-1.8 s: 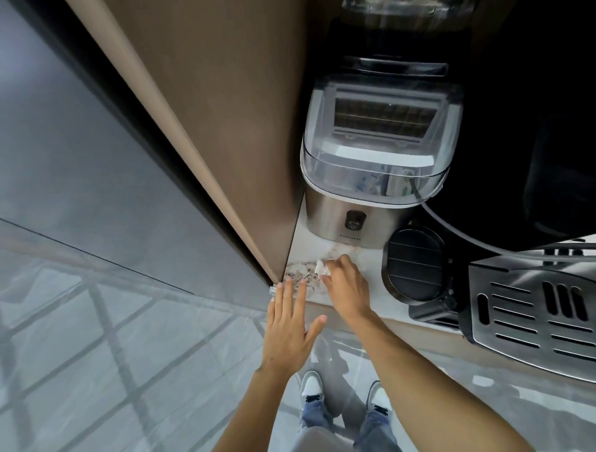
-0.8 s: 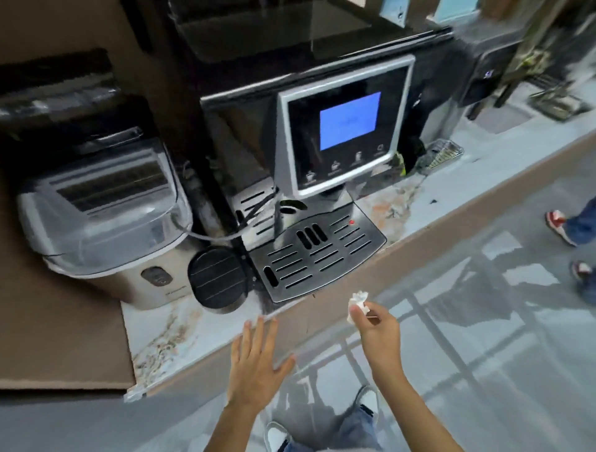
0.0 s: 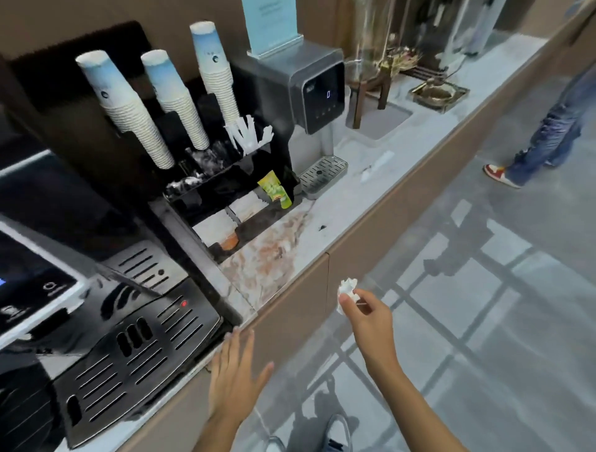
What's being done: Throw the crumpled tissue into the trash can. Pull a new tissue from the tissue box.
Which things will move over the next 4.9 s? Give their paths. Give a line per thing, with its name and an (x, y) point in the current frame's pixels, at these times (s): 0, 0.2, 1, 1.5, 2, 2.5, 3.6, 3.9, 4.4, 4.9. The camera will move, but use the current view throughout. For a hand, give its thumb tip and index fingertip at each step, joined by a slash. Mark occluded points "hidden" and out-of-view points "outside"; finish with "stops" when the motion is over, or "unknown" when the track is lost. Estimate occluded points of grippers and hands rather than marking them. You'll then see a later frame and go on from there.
crumpled white tissue: (347, 292) (372, 269) (425, 153) (405, 115) (361, 85) (332, 86) hidden hidden hidden hidden
left hand: (271, 364)/(248, 341) (302, 331)/(279, 303) (381, 219)/(366, 201) (378, 185)/(359, 170) (376, 179)/(355, 187) (378, 185)/(354, 186) (439, 119)/(423, 101) (515, 77)/(501, 56) outside/(586, 3) outside
right hand: (344, 294)/(339, 298) (369, 270)/(364, 273) (422, 154)/(418, 157) (401, 116)/(402, 119) (361, 86)/(360, 90) (332, 84)/(333, 89) (487, 82)/(485, 84) (567, 58)/(584, 49) outside outside

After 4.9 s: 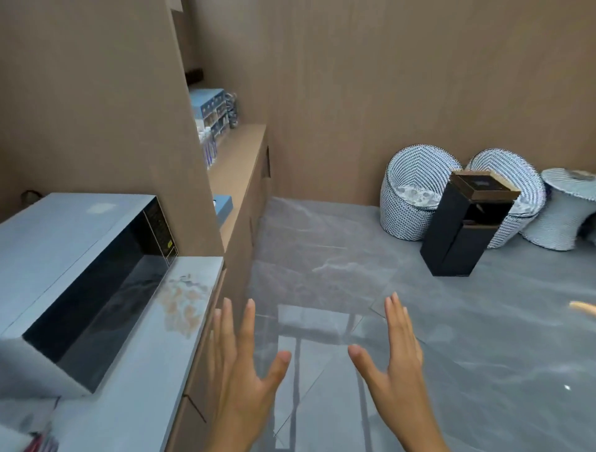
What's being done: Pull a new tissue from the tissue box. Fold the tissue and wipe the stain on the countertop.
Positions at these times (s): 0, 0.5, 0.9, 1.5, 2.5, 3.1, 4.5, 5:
flat white tissue sheet: hidden (205, 200) (205, 200) (205, 200) (204, 193) (224, 163) (330, 305) (378, 390)
left hand: (286, 353)/(248, 301) (312, 211)/(288, 193) (276, 183)/(258, 171) (222, 174)/(199, 170) (214, 189)/(194, 196) (216, 168)/(204, 173) (367, 312)/(364, 312) (435, 425)/(429, 418)
right hand: (350, 345)/(390, 298) (343, 208)/(358, 187) (301, 173)/(308, 157) (232, 167)/(228, 155) (198, 186)/(200, 188) (212, 153)/(216, 153) (300, 302)/(295, 305) (340, 416)/(347, 407)

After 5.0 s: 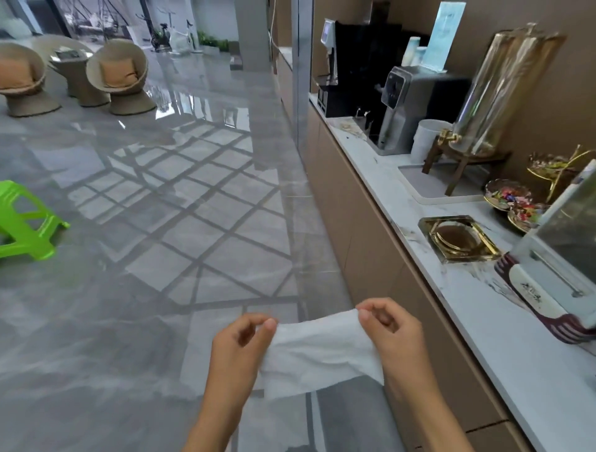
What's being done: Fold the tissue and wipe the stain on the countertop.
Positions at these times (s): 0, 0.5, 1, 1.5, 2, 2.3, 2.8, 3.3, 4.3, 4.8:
flat white tissue sheet: (319, 353) (303, 354) (349, 358) (376, 305) (389, 234) (389, 209) (367, 177) (360, 127) (344, 125) (342, 133)
left hand: (272, 322)/(279, 321) (258, 342)/(254, 328) (302, 343)/(304, 338) (339, 281)/(343, 284) (363, 212)/(367, 211) (361, 192)/(364, 191) (350, 158)/(349, 162) (345, 114)/(347, 114) (336, 119)/(335, 121) (328, 130)/(328, 131)
right hand: (359, 312)/(356, 313) (342, 347)/(340, 332) (398, 348)/(397, 346) (419, 284)/(423, 292) (423, 212)/(423, 218) (419, 183)/(417, 193) (387, 168)/(389, 172) (377, 116)/(377, 119) (360, 122)/(359, 121) (353, 130)/(355, 127)

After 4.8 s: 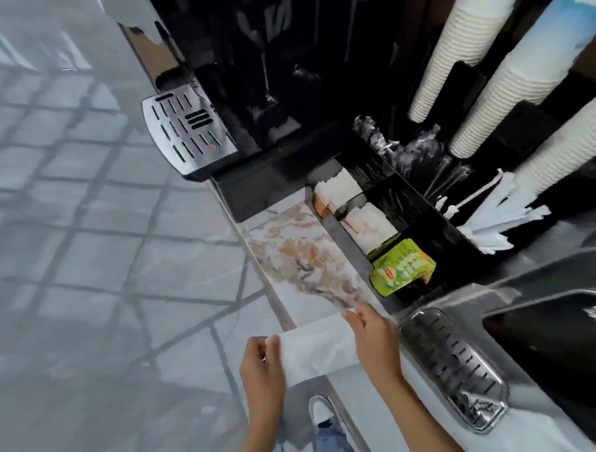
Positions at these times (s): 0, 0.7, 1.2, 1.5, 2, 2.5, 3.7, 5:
flat white tissue sheet: (318, 348) (323, 351) (320, 347) (322, 342) (325, 337) (307, 344) (291, 374) outside
left hand: (271, 337)/(275, 351) (283, 344)/(285, 359) (271, 343)/(266, 342) (284, 345)/(288, 332) (288, 339)/(311, 327) (278, 346)/(314, 334) (273, 378)/(298, 363) outside
right hand: (345, 313)/(356, 328) (342, 342)/(345, 318) (324, 361)/(333, 329) (320, 358)/(331, 328) (320, 360)/(330, 326) (302, 378)/(305, 341) (309, 380)/(304, 359) outside

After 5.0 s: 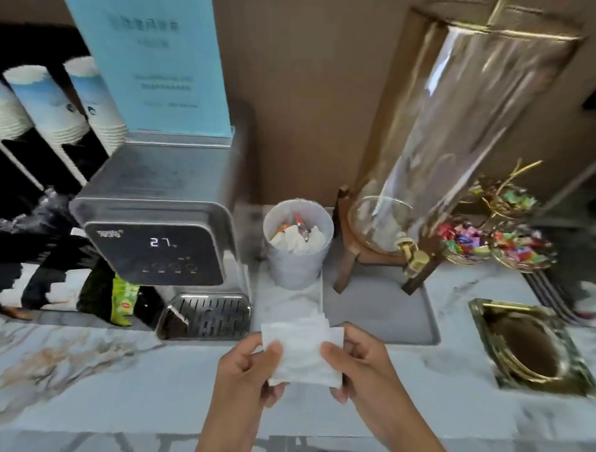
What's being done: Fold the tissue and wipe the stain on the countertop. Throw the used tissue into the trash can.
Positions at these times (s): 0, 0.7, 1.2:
flat white tissue sheet: (302, 351) (345, 317) (320, 312)
left hand: (283, 349)/(288, 338) (330, 319)/(318, 305) (298, 312)/(289, 320)
right hand: (317, 347)/(312, 349) (358, 319)/(362, 310) (334, 304)/(345, 315)

